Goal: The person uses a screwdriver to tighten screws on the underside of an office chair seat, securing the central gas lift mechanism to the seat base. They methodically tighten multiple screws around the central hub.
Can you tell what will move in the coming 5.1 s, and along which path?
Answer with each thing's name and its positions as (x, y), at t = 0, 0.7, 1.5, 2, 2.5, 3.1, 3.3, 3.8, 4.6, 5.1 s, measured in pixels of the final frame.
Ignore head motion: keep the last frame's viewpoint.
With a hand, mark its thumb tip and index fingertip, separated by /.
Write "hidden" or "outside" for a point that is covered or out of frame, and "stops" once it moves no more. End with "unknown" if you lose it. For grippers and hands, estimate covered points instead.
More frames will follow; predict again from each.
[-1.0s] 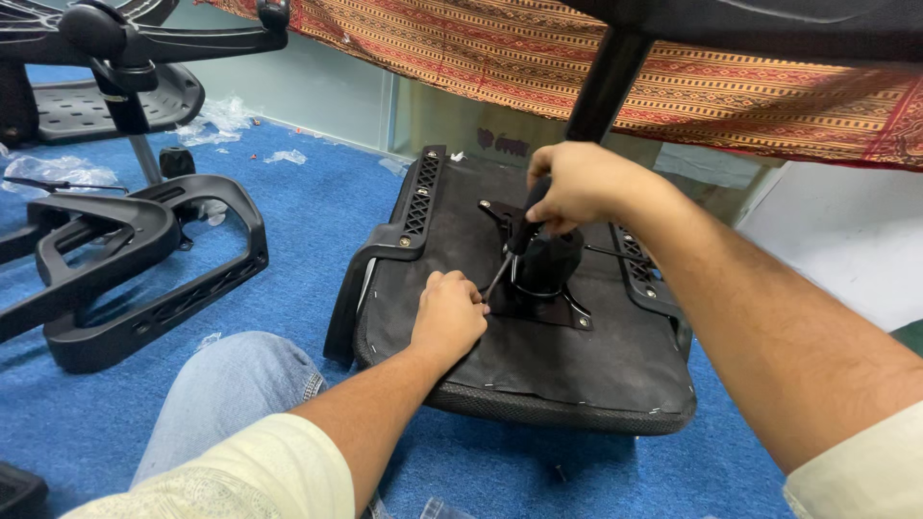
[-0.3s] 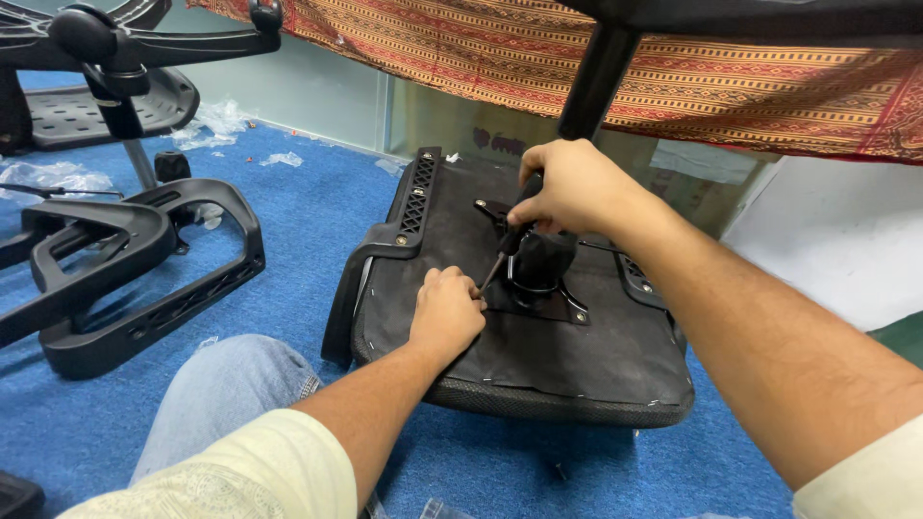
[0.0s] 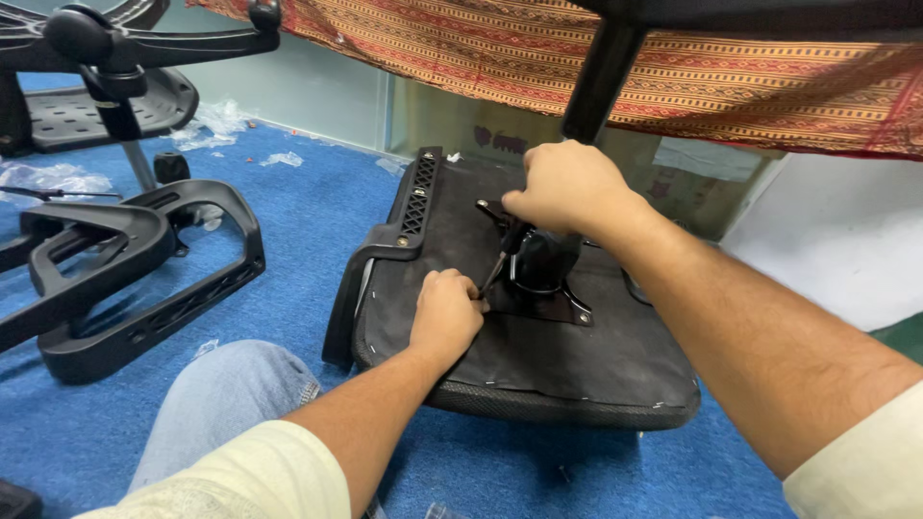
right hand: (516, 198)/(539, 189) (510, 203)/(517, 189) (542, 224)/(546, 196) (532, 221)/(538, 191) (527, 208)/(566, 213) (531, 191)/(565, 201) (545, 216)/(542, 180) (539, 218)/(552, 217) (531, 209)/(565, 199) (530, 217)/(548, 204)

